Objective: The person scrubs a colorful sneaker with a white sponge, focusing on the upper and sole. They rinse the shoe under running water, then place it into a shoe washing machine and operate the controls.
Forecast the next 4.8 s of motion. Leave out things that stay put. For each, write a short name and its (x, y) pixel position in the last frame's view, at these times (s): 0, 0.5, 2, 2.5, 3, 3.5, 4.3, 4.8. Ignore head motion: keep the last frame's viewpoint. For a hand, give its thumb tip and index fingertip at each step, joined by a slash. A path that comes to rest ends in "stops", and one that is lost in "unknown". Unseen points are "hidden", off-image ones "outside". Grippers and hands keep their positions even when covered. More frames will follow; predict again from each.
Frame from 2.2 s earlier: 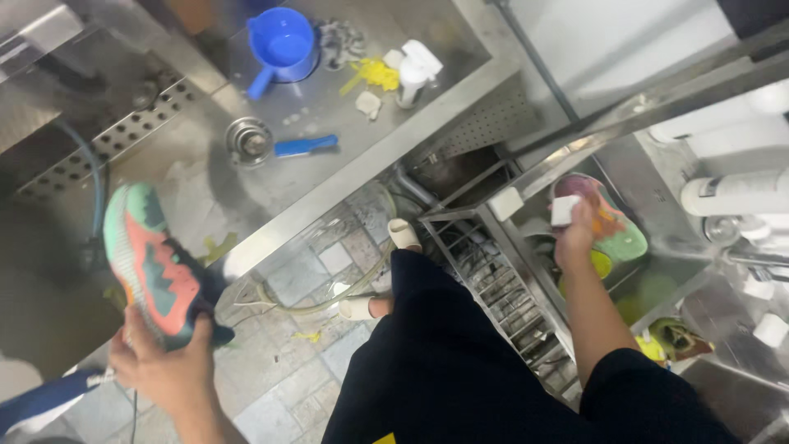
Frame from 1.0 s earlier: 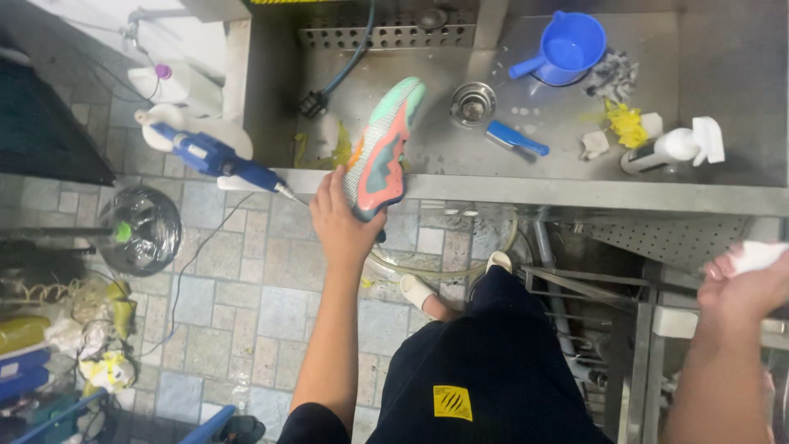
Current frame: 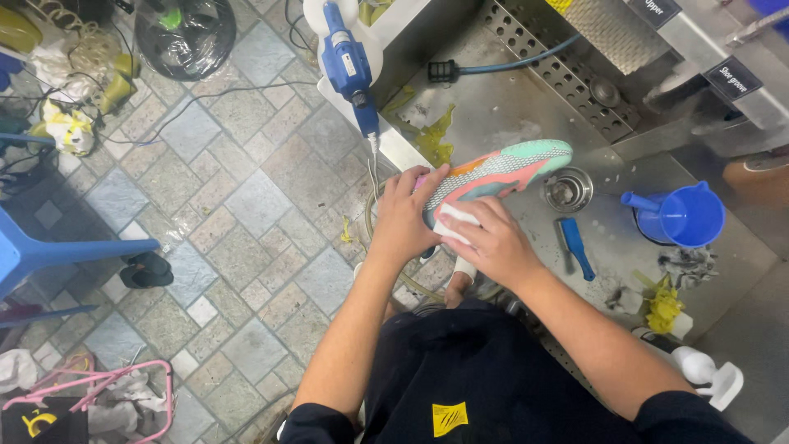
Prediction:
mint and coral sneaker: (493, 176) (495, 181) (482, 157) (485, 157) (486, 156) (490, 158) (493, 161) (495, 163)
white sponge: (455, 222) (473, 218) (501, 204) (511, 197) (497, 203) (496, 203) (492, 205) (482, 219)
left hand: (451, 230)/(449, 166) (443, 234)/(450, 167) (470, 204)/(453, 169) stops
right hand: (453, 236)/(448, 214) (466, 237)/(456, 219) (495, 218)/(498, 198) (493, 219)/(499, 203) (493, 218)/(498, 202) (488, 218)/(492, 201) (498, 220)/(495, 212) (498, 225)/(489, 221)

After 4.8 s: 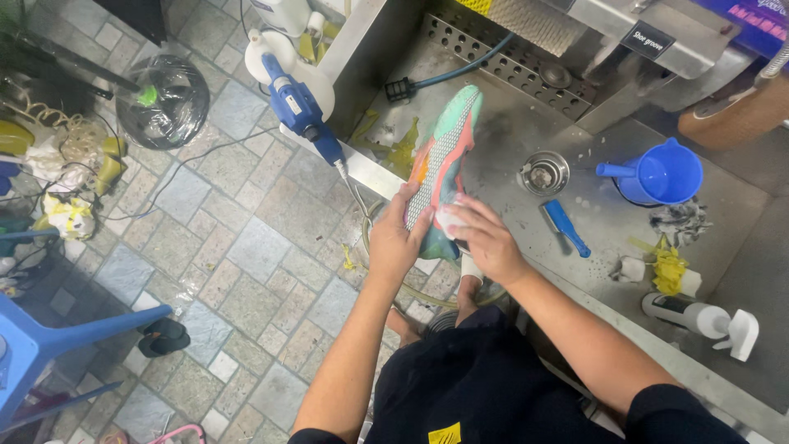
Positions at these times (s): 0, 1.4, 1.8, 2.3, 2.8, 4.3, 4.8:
mint and coral sneaker: (444, 166) (446, 168) (452, 173) (450, 173) (454, 172) (464, 193) (472, 183)
white sponge: (449, 221) (438, 212) (416, 239) (441, 195) (426, 215) (520, 174) (495, 178)
left hand: (432, 210)/(414, 184) (446, 254)/(418, 185) (437, 238)/(421, 188) (444, 257)/(415, 190) (445, 252)/(421, 187) (438, 237)/(424, 195) (460, 226)/(438, 193)
right hand: (465, 223)/(454, 221) (441, 229)/(437, 215) (421, 239)/(417, 227) (433, 219)/(429, 207) (430, 229)/(429, 219) (510, 190)/(521, 172) (486, 191)/(489, 176)

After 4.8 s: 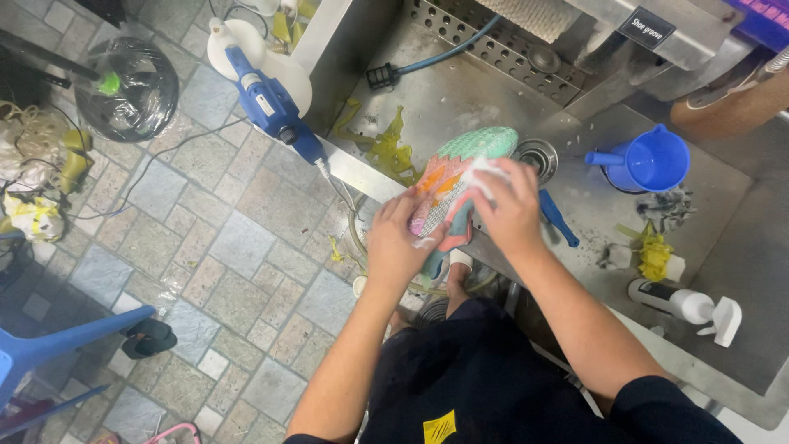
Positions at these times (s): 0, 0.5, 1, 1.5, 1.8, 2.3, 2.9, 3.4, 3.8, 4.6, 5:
white sponge: (483, 175) (463, 183) (487, 155) (472, 169) (469, 167) (470, 165) (463, 172) (460, 181) (487, 149) (472, 180) (474, 177)
left hand: (448, 226)/(424, 193) (444, 224)/(420, 194) (446, 224)/(418, 195) (446, 223)/(424, 193) (446, 222)/(424, 192) (444, 224)/(421, 196) (445, 227)/(419, 194) (445, 226)/(422, 197) (446, 227)/(421, 197) (422, 231)/(411, 193) (421, 232)/(411, 192)
right hand: (474, 189)/(476, 174) (469, 190)/(466, 175) (471, 180)/(470, 163) (463, 184)/(460, 168) (463, 182)/(459, 168) (470, 176)/(466, 166) (461, 192)/(457, 178) (464, 188)/(462, 176) (477, 171)/(474, 158) (461, 195)/(459, 166) (461, 195)/(461, 171)

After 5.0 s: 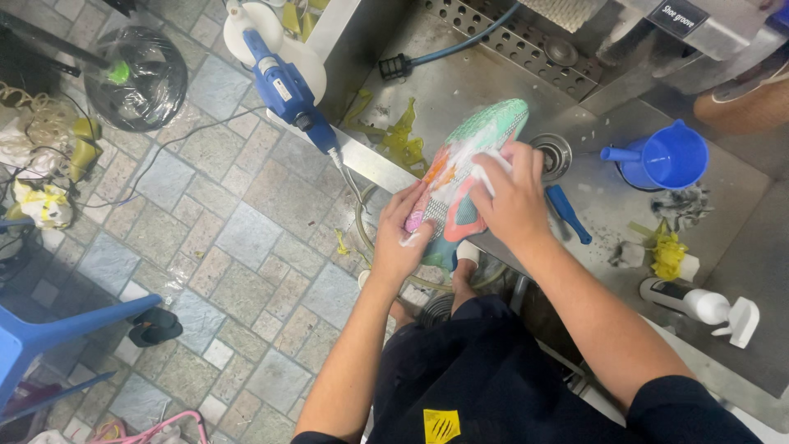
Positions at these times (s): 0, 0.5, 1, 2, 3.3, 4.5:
mint and coral sneaker: (465, 173) (469, 171) (466, 172) (463, 173) (450, 177) (487, 164)
white sponge: (491, 169) (502, 152) (496, 155) (465, 174) (563, 128) (563, 211)
left hand: (433, 224)/(424, 182) (438, 227)/(426, 185) (444, 234)/(426, 183) (445, 253)/(425, 186) (381, 201)/(409, 206) (430, 205)/(410, 176)
right hand: (476, 187)/(477, 162) (495, 164)/(503, 136) (490, 168)/(491, 150) (460, 192)/(456, 171) (556, 137)/(567, 115) (584, 210)/(562, 191)

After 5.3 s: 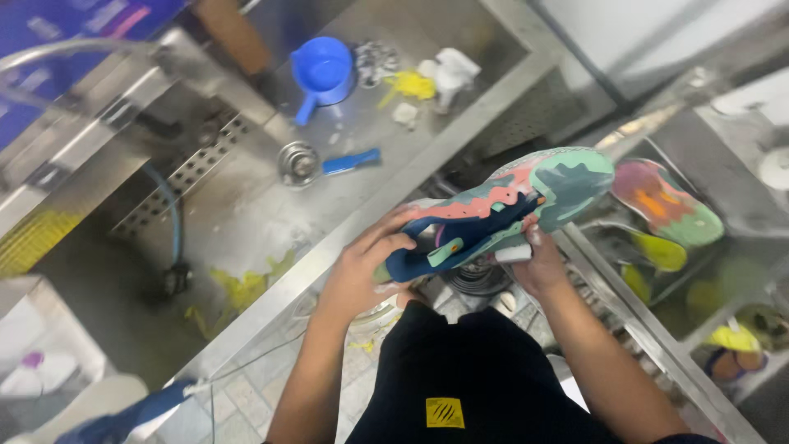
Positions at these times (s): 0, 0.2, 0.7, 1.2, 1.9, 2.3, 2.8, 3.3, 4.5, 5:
mint and coral sneaker: (499, 212) (566, 214) (670, 277) (679, 315) (691, 307) (667, 303) (666, 323) (689, 351) (675, 195) (726, 151)
mint and coral sneaker: (666, 203) (666, 203) (666, 203) (624, 186) (698, 180) (775, 198) (684, 195) (650, 202) outside outside
white sponge: (513, 253) (574, 260) (663, 314) (671, 354) (688, 353) (666, 345) (644, 368) (647, 374) (620, 230) (688, 157)
left hand: (413, 285)/(409, 248) (509, 231)/(493, 180) (557, 181)/(554, 157) (566, 184)/(539, 174) (628, 207)/(619, 195) (635, 217)/(614, 212) (513, 200)/(497, 204) (490, 196)/(477, 201) outside/(587, 5) (579, 1)/(570, 4)
right hand: (533, 225)/(519, 226) (602, 233)/(584, 232) (691, 298)/(677, 292) (698, 335)/(670, 332) (711, 330)/(692, 325) (681, 328)/(682, 320) (679, 358)/(647, 339) (684, 373)/(663, 352) (651, 219)/(629, 218) (674, 158)/(707, 135)

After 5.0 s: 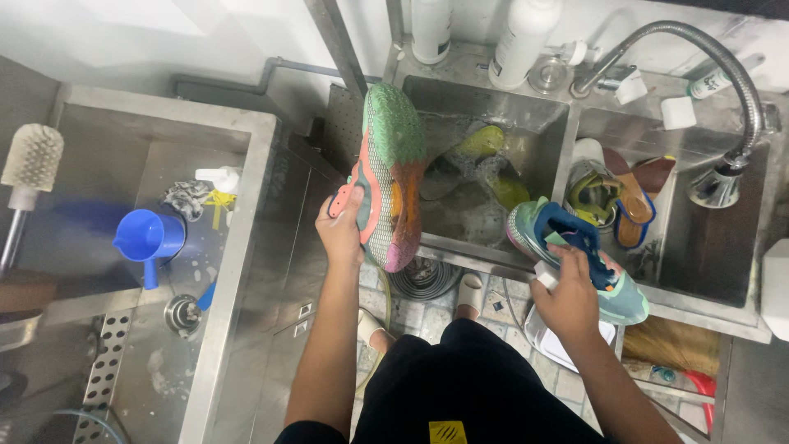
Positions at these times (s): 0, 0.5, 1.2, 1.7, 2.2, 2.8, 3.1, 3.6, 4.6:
mint and coral sneaker: (577, 259) (595, 217) (352, 152) (334, 170) (493, 152) (587, 197) (522, 208) (573, 215) (626, 205)
mint and coral sneaker: (387, 176) (354, 187) (272, 244) (262, 250) (270, 232) (365, 203) (379, 200) (373, 201) (288, 246)
white sponge: (545, 276) (550, 210) hidden hidden hidden (572, 244) (538, 267) (524, 256) (495, 179)
left hand: (357, 191)/(353, 192) (323, 206)/(325, 199) (250, 269)/(279, 236) (241, 276)/(264, 240) (255, 264)/(258, 252) (374, 234)/(358, 214) (385, 228)/(374, 212) (374, 234)/(363, 219) (291, 289)/(271, 266)
right hand: (533, 281)/(553, 246) (532, 200)/(568, 190) (404, 167)/(380, 155) (350, 207)/(345, 188) (564, 138)/(530, 126) (548, 247)/(569, 216) (526, 273)/(533, 243) (511, 253)/(535, 232) (498, 145)/(494, 162)

